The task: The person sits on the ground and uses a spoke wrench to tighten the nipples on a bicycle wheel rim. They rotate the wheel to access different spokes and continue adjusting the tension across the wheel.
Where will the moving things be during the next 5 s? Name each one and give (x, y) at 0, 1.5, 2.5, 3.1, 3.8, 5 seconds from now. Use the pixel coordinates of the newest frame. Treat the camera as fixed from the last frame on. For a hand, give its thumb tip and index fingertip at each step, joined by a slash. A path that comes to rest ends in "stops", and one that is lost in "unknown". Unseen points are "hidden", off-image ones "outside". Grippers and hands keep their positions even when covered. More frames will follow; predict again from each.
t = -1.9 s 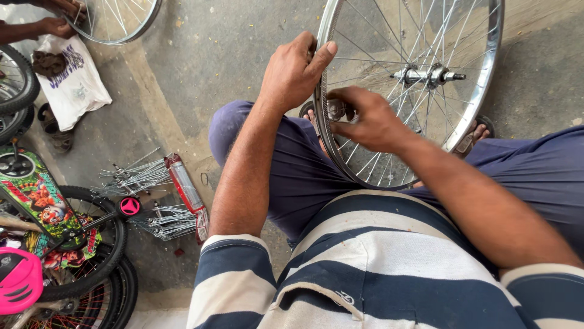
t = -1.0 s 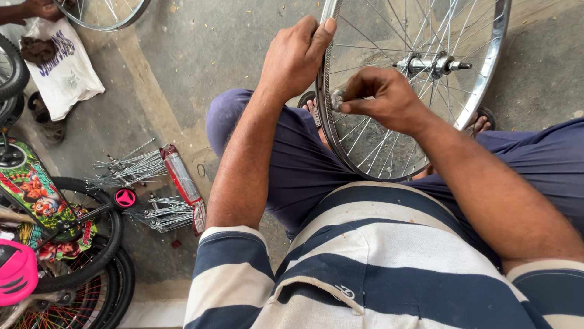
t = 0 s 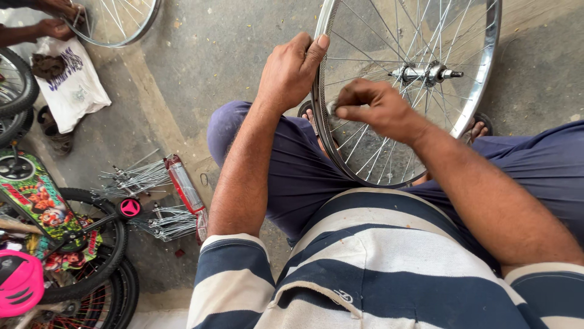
silver spoked bicycle wheel: (411, 73) (410, 63) (415, 64) (416, 64) (414, 67) (422, 65)
small metal spoke wrench: (334, 110) (339, 129) (362, 93) (339, 86) (339, 92) (347, 75)
left hand: (325, 37)/(308, 64) (320, 45)/(318, 33) (321, 86)/(322, 37) (319, 93)/(320, 37) (321, 93)/(322, 38) (327, 82)/(321, 22)
right hand: (326, 123)/(327, 110) (341, 137)/(336, 127) (349, 110)/(350, 99) (340, 91)/(333, 84) (331, 105)/(332, 82) (338, 92)/(340, 65)

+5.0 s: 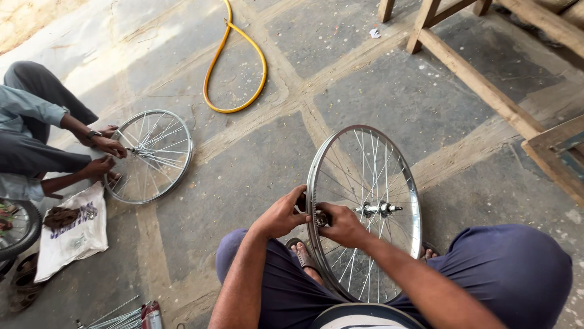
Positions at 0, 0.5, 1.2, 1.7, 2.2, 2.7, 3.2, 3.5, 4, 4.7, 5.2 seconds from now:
silver spoked bicycle wheel: (367, 212) (363, 218) (361, 206) (364, 205) (359, 201) (356, 209) (348, 202) (358, 188) (352, 185) (353, 186) (361, 187)
small metal spoke wrench: (322, 218) (322, 230) (320, 220) (322, 219) (322, 215) (324, 214) (351, 220) (366, 216) hidden hidden hidden
left hand: (310, 219)/(306, 186) (309, 231)/(308, 197) (310, 222)/(307, 188) (309, 219)/(307, 185) (307, 216)/(302, 183) (317, 206)/(303, 179) (350, 201)/(334, 173) (367, 232)/(329, 183) (365, 233)/(331, 184) (367, 212)/(342, 165) (351, 250)/(340, 201)
right hand: (317, 228)/(318, 212) (321, 235)/(319, 228) (318, 229)/(318, 219) (318, 227)/(321, 219) (316, 223)/(318, 208) (316, 221)/(312, 208) (347, 223)/(347, 204) (363, 220)/(351, 203) (360, 219)/(368, 207) (362, 214)/(361, 209) (369, 221)/(367, 212)

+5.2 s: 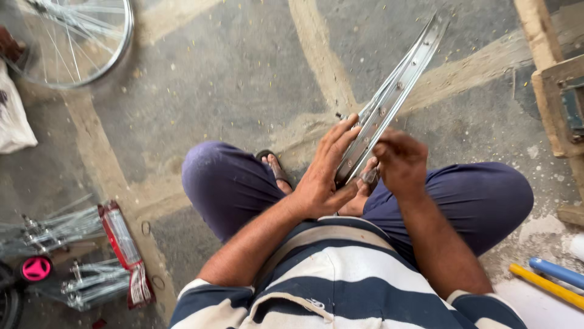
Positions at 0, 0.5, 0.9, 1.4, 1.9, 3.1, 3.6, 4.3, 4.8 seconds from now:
small metal spoke wrench: hidden (376, 152) (374, 155) (372, 158) (369, 162) hidden (371, 147) stops
left hand: (354, 183)/(355, 126) (357, 187)/(336, 121) (359, 189)/(336, 124) (358, 188)/(336, 126) (356, 192)/(333, 130) (358, 179)/(358, 122) (349, 181)/(334, 117) (345, 184)/(333, 119) (345, 183)/(328, 117)
right hand: (376, 147)/(376, 137) (356, 157)/(358, 132) (351, 155)/(350, 139) (360, 169)/(363, 143) (352, 172)/(342, 143) (375, 144)/(374, 129) (348, 143)/(353, 122) (358, 141)/(369, 125) (344, 147)/(346, 126)

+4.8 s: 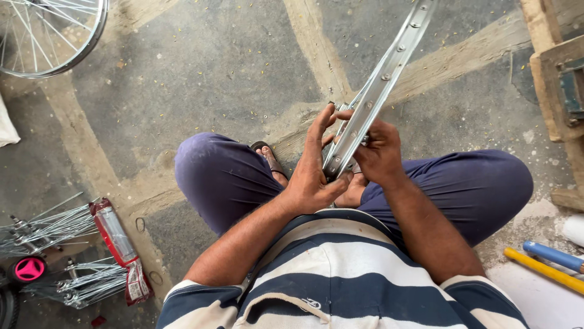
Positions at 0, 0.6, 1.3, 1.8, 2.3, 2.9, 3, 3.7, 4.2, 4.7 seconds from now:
silver spoked bicycle wheel: (372, 95) (368, 102) (374, 96) (378, 96) (378, 88) stops
small metal spoke wrench: (365, 139) (366, 148) (366, 160) (360, 154) (361, 137) (366, 135) (363, 138) (367, 143) hidden hidden
left hand: (343, 177)/(325, 110) (380, 130)/(368, 56) (372, 148)/(353, 82) (362, 136)/(353, 90) (358, 168)/(347, 112) (358, 170)/(331, 108) (360, 171)/(326, 107) (361, 178)/(323, 109) stops
right hand: (342, 141)/(343, 119) (362, 133)/(365, 141) (342, 165)/(343, 146) (352, 167)/(357, 152) (356, 144)/(361, 130) (353, 137)/(358, 120) (339, 137)/(340, 122) (344, 144)/(345, 122) (362, 144)/(361, 119) (367, 145)/(370, 134)

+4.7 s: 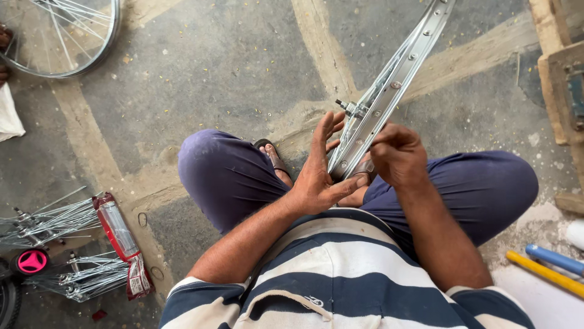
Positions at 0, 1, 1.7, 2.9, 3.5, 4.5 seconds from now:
silver spoked bicycle wheel: (387, 93) (377, 98) (381, 90) (382, 89) (380, 90) (375, 100)
left hand: (363, 183)/(327, 114) (384, 135)/(375, 61) (367, 171)/(340, 102) (365, 175)/(331, 105) (366, 179)/(331, 107) (384, 152)/(353, 73)
right hand: (371, 150)/(375, 139) (355, 154)/(363, 140) (370, 139)/(372, 129) (377, 139)/(375, 136) (355, 132)/(371, 115) (374, 142)/(373, 129)

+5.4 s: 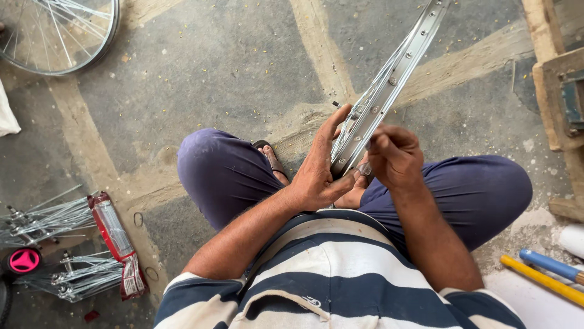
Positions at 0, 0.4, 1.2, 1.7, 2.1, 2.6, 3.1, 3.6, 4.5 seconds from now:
silver spoked bicycle wheel: (385, 91) (381, 91) (375, 92) (385, 93) (378, 93) (382, 93) (380, 92) (372, 93) (384, 88)
small metal spoke wrench: hidden hidden hidden hidden hidden hidden (371, 143) (376, 124) (379, 140)
left hand: (347, 175)/(340, 110) (346, 173)/(333, 106) (345, 175)/(329, 104) (351, 178)/(336, 110) (345, 178)/(331, 108) (350, 177)/(334, 110) (349, 178)/(328, 109) (365, 148)/(357, 77) (358, 173)/(339, 104)
right hand: (385, 135)/(382, 126) (355, 152)/(358, 120) (353, 155)/(353, 125) (369, 146)/(371, 135) (356, 163)/(335, 137) (355, 147)/(356, 124) (359, 142)/(367, 129) (388, 132)/(388, 121) (355, 126)/(375, 128)

